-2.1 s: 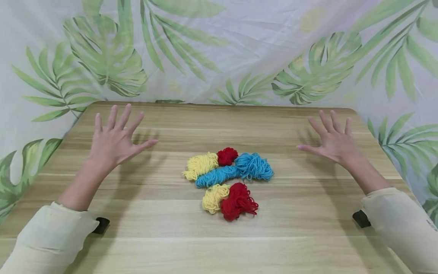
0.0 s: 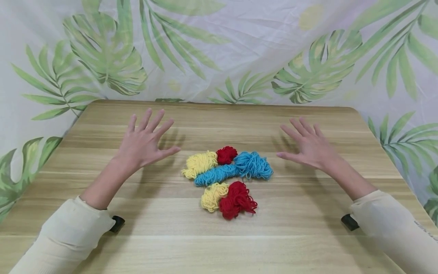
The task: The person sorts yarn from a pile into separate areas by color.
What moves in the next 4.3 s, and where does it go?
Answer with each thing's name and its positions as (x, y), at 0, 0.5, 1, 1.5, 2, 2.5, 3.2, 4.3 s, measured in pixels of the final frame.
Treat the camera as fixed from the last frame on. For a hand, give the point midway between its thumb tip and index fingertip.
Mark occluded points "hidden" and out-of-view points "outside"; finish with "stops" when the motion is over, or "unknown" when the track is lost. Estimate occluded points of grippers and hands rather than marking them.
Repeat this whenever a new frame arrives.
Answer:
left hand: (168, 134) (174, 136) (182, 139) (189, 142) (196, 144) (200, 146) (210, 154) (216, 160)
right hand: (272, 140) (266, 143) (258, 146) (252, 152) (249, 161) (247, 163) (250, 163) (260, 159)

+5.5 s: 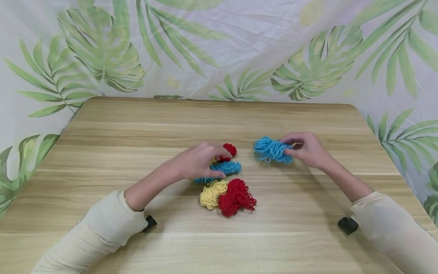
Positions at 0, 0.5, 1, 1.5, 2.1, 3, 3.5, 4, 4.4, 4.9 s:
loose blue yarn bundle: (273, 151) (281, 148) (291, 143) (298, 141) (311, 140) (323, 139) (320, 140) (318, 141) stops
long blue yarn skein: (219, 170) (220, 171) (221, 170) (223, 170) (224, 169) (228, 165) (231, 163) (234, 159) (238, 157) (243, 155)
left hand: (220, 167) (220, 170) (221, 170) (220, 171) (221, 169) (226, 164) (228, 160) (232, 156) (235, 153) (239, 151)
right hand: (273, 147) (280, 144) (289, 140) (297, 137) (311, 137) (323, 137) (319, 140) (316, 142) (315, 142) (318, 136)

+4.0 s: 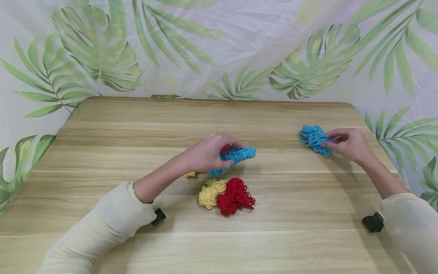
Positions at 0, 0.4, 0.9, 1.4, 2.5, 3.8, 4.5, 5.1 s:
long blue yarn skein: (233, 159) (237, 157) (241, 154) (245, 151) (262, 144) (274, 138) (281, 137) (288, 140)
left hand: (231, 156) (234, 153) (237, 151) (240, 147) (257, 137) (269, 128) (276, 128) (283, 131)

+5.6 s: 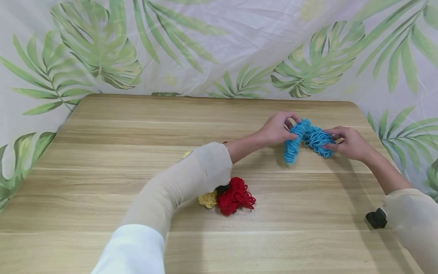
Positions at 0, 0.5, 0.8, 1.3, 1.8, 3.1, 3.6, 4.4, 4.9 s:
long blue yarn skein: (296, 139) (299, 141) (296, 139) (299, 140) (303, 143) (303, 148) (302, 152) (304, 158) (304, 158)
left hand: (289, 130) (293, 132) (290, 131) (290, 131) (291, 135) (291, 141) (291, 140) (272, 138) (256, 138)
right hand: (313, 139) (312, 139) (312, 139) (312, 139) (312, 139) (311, 139) (314, 138) (309, 134) (298, 133)

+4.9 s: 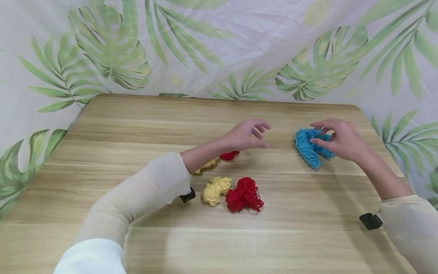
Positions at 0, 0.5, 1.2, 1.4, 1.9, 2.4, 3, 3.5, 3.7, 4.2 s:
small red yarn ball: (229, 155) (229, 155) (229, 155) (229, 155) (230, 151) (232, 148) (228, 141) (223, 134) (222, 132) (221, 125)
left hand: (261, 138) (244, 140) (226, 143) (223, 144) (223, 150) (223, 148) (218, 142) (215, 135) (214, 133) (213, 127)
right hand: (302, 134) (291, 136) (280, 140) (278, 141) (270, 145) (264, 147) (261, 154) (254, 158) stops

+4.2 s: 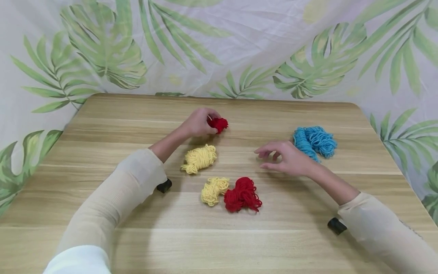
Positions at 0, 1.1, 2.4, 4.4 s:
small red yarn ball: (218, 125) (217, 115) (209, 111) (208, 112)
large red yarn bundle: (242, 196) (242, 196) (242, 196) (246, 176)
left hand: (211, 126) (210, 117) (203, 112) (197, 120)
right hand: (249, 159) (244, 167) (236, 187) (242, 167)

